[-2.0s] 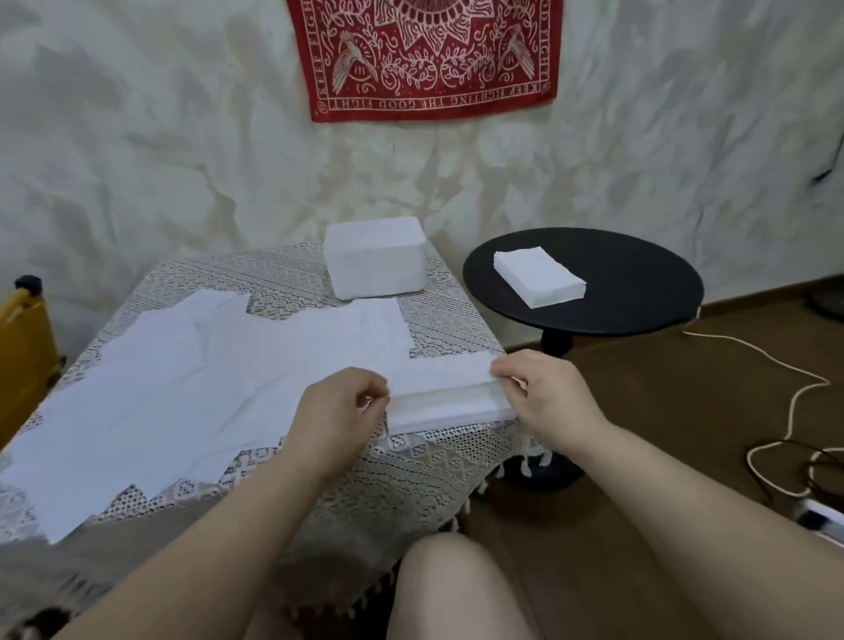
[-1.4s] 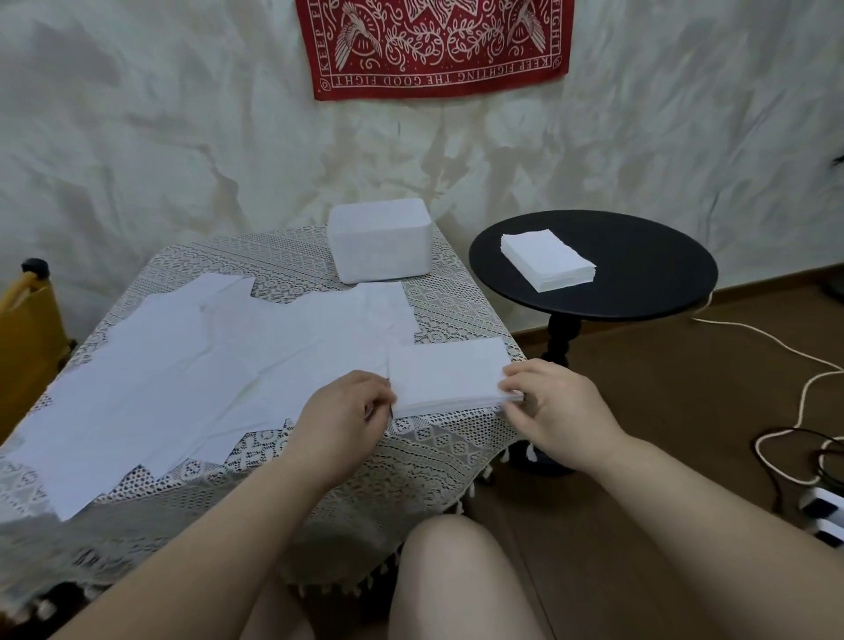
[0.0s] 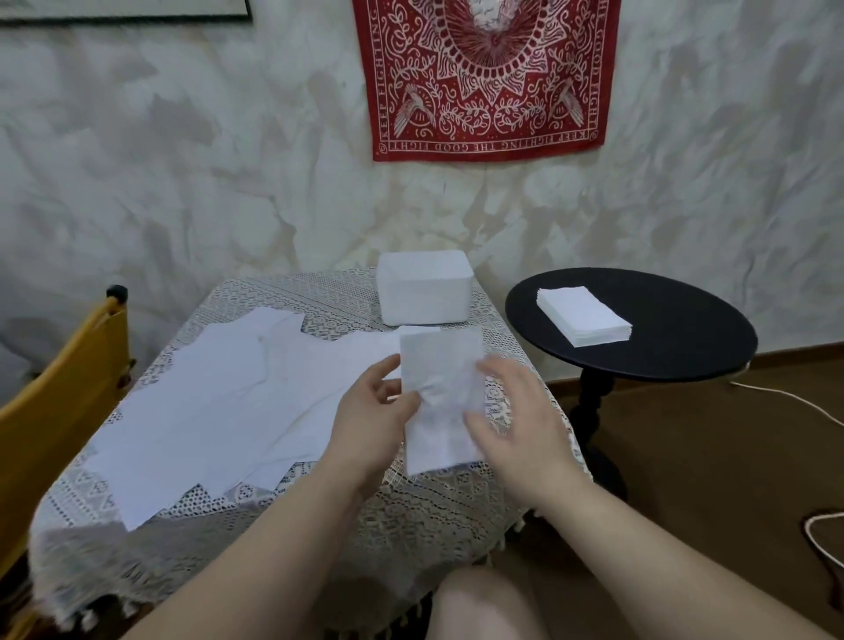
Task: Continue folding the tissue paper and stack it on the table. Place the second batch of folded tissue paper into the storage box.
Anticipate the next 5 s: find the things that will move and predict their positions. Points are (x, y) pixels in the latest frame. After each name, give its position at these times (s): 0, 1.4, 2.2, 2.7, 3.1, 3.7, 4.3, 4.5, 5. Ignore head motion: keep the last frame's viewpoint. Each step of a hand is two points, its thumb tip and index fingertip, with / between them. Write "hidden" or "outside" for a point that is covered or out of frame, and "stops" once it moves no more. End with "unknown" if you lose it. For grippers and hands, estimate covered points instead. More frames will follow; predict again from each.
stack of folded white tissues: (443, 400) (423, 391) (415, 392) (401, 355) (442, 316) (463, 304) (438, 274) (425, 288) (420, 296)
left hand: (415, 400)/(410, 361) (400, 384)/(407, 366) (402, 345)/(392, 354) (353, 332)/(364, 340) (366, 285)/(360, 294) (382, 276)/(374, 266) (377, 309)/(377, 275) stops
right hand: (466, 401)/(473, 360) (426, 396)/(431, 354) (418, 394)/(417, 381) (433, 357)/(428, 348) (480, 317)/(476, 306) (498, 302)/(490, 292) (474, 268)/(461, 257) (460, 277)/(448, 269) (453, 284)/(451, 267)

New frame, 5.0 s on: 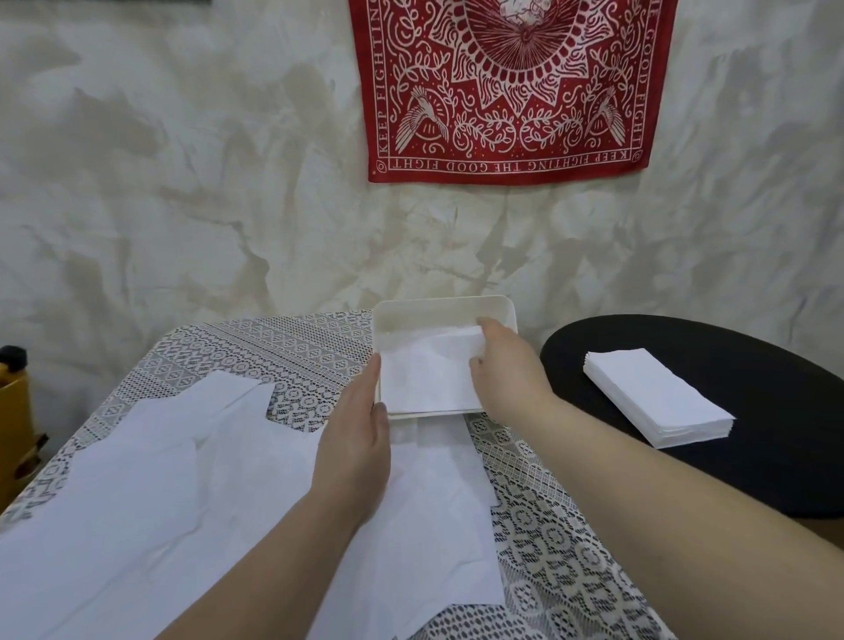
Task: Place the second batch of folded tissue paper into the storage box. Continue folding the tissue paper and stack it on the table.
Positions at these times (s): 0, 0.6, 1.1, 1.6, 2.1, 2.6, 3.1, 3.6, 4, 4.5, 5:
white tissue sheet: hidden hidden hidden hidden hidden hidden hidden (345, 564) (343, 558) (347, 619) (347, 614)
left hand: (377, 401)/(378, 353) (381, 409)/(387, 352) (380, 407)/(379, 354) (382, 406)/(381, 354) (384, 402)/(388, 354) (391, 406)/(389, 359) (409, 415)/(401, 367) outside/(345, 611) outside outside/(264, 572) (268, 629)/(279, 630)
right hand: (483, 356)/(477, 329) (421, 402)/(413, 329) (398, 402)/(396, 326) (399, 403)/(400, 324) (451, 393)/(453, 388) (462, 418)/(455, 358) (439, 457)/(439, 389) (413, 607)/(418, 516) (418, 627)/(418, 548) outside/(408, 583) (409, 629)/(419, 527)

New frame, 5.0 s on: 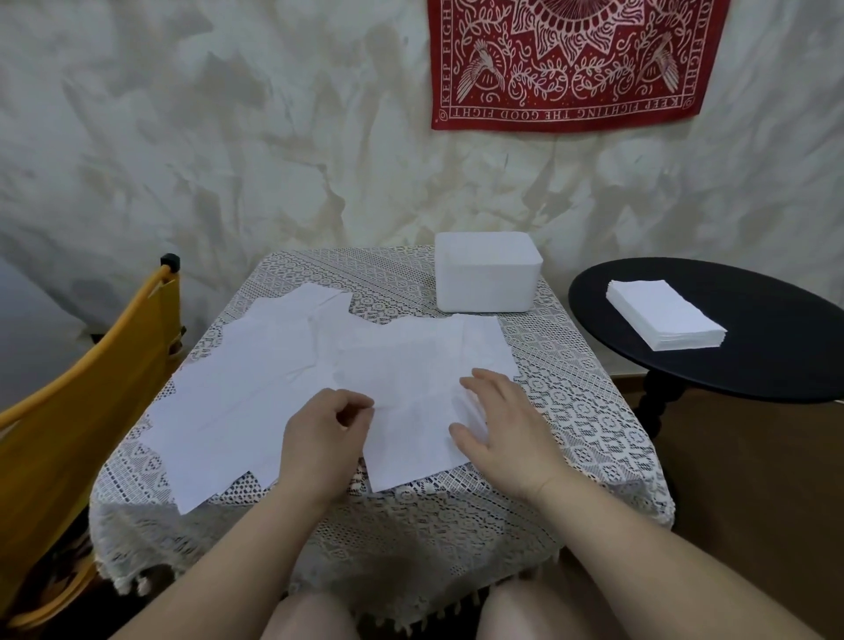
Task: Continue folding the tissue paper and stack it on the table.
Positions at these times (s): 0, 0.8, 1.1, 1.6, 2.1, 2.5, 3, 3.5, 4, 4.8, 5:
white tissue sheet: (411, 416) (388, 431) (394, 421) (454, 393) (440, 407) (510, 397) (540, 428) (537, 439) (536, 450) stops
white tissue sheet: hidden hidden hidden hidden hidden hidden (445, 375) (445, 375) (445, 375) (437, 349) (456, 350)
left hand: (367, 408)/(375, 405) (337, 383)/(342, 385) (350, 391)/(353, 376) (430, 376)/(438, 381) (455, 377)/(438, 390) (498, 367)/(510, 360) (509, 459)/(506, 465) (498, 473)/(500, 472) (432, 403)/(435, 387) (403, 348)/(407, 343) (413, 338)/(423, 337)
right hand: (451, 419)/(461, 371) (422, 408)/(428, 379) (427, 397)/(423, 398) (477, 370)/(470, 364) (482, 396)/(441, 369) (554, 364)/(541, 361) (591, 461)/(581, 461) (594, 482)/(587, 491) (529, 418)/(529, 414) (483, 366)/(480, 332) (485, 341)/(499, 271)

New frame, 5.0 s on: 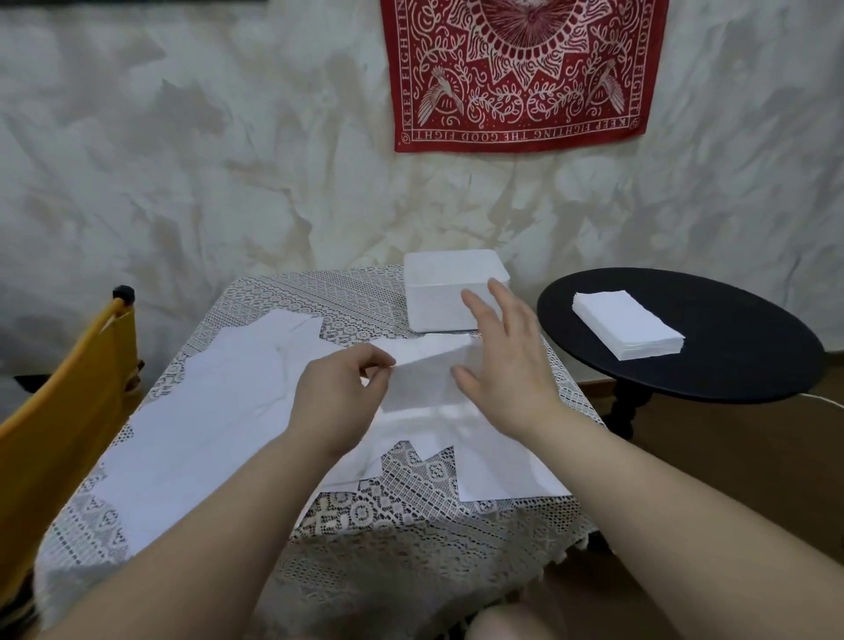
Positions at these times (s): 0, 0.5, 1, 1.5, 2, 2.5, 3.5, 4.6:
white tissue sheet: (429, 373) (484, 393) (526, 454) (519, 460) (520, 462) (521, 461) (505, 467) (505, 467)
left hand: (384, 365)/(395, 363) (427, 378)/(430, 380) (465, 470)/(472, 468) (468, 496)/(470, 486) (466, 501)/(462, 484) (464, 505)/(466, 500) (332, 402)/(330, 381) (305, 403)/(314, 380)
right hand: (457, 363)/(467, 293) (536, 364)/(530, 365) (598, 469)/(589, 463) (592, 496)/(583, 485) (594, 499)/(585, 487) (588, 510)/(587, 497) (447, 409)/(444, 392) (345, 388)/(346, 374)

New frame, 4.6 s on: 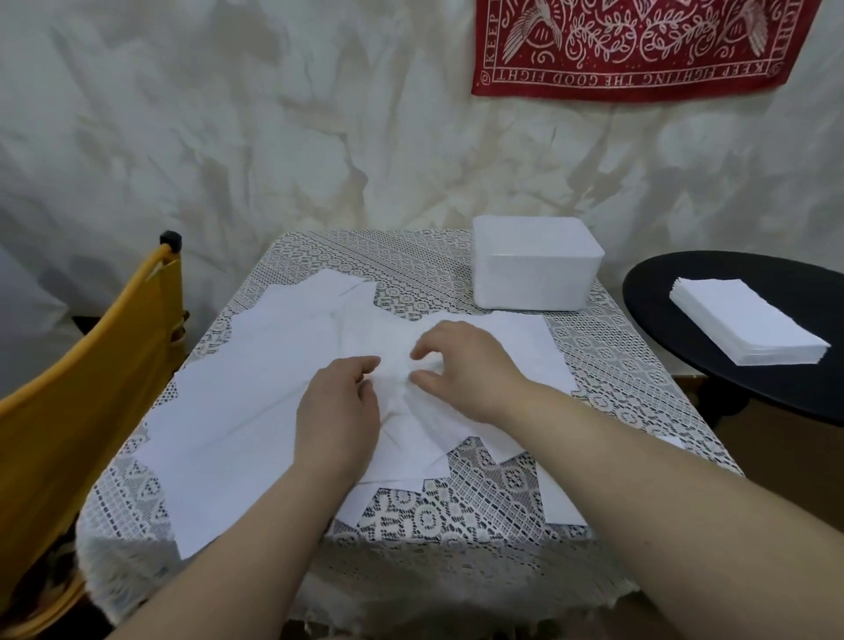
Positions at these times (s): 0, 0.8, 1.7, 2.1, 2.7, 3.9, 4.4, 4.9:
white tissue sheet: (468, 389) (471, 379) (460, 368) (466, 341) (440, 496) (464, 418) (607, 456) (601, 465)
left hand: (362, 380)/(373, 354) (372, 378)/(372, 352) (414, 339)/(375, 285) (403, 303)/(403, 304) (366, 509)/(381, 529) (395, 406)/(399, 400) (550, 482)/(557, 479) (560, 516)/(561, 509)
right hand: (409, 368)/(409, 351) (473, 330)/(474, 322) (481, 329)/(481, 329) (492, 308)/(489, 268) (518, 504)/(505, 512) (547, 397)/(533, 394) (719, 510)/(703, 492) (713, 529)/(700, 514)

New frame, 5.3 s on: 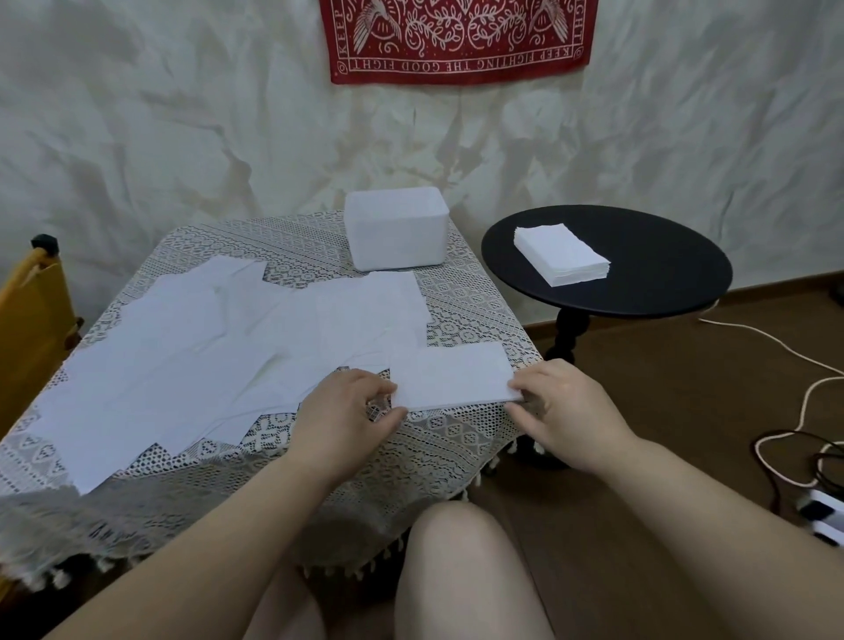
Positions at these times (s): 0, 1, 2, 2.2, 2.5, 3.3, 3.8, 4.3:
white tissue sheet: (371, 319) (371, 319) (371, 319) (371, 319) (371, 320) (368, 248) (366, 303) (408, 347)
left hand: (402, 403)/(396, 385) (405, 401)/(403, 400) (340, 326)/(330, 303) (340, 327)/(331, 305) (338, 329)/(331, 310) (341, 243)/(333, 224) (321, 262)/(324, 243) (365, 275)/(356, 261)
right hand: (509, 409)/(512, 396) (501, 407)/(514, 408) (411, 323)/(407, 290) (418, 316)/(404, 297) (422, 300)/(410, 297) (387, 228)/(396, 185) (380, 281)/(373, 277) (401, 281)/(398, 243)

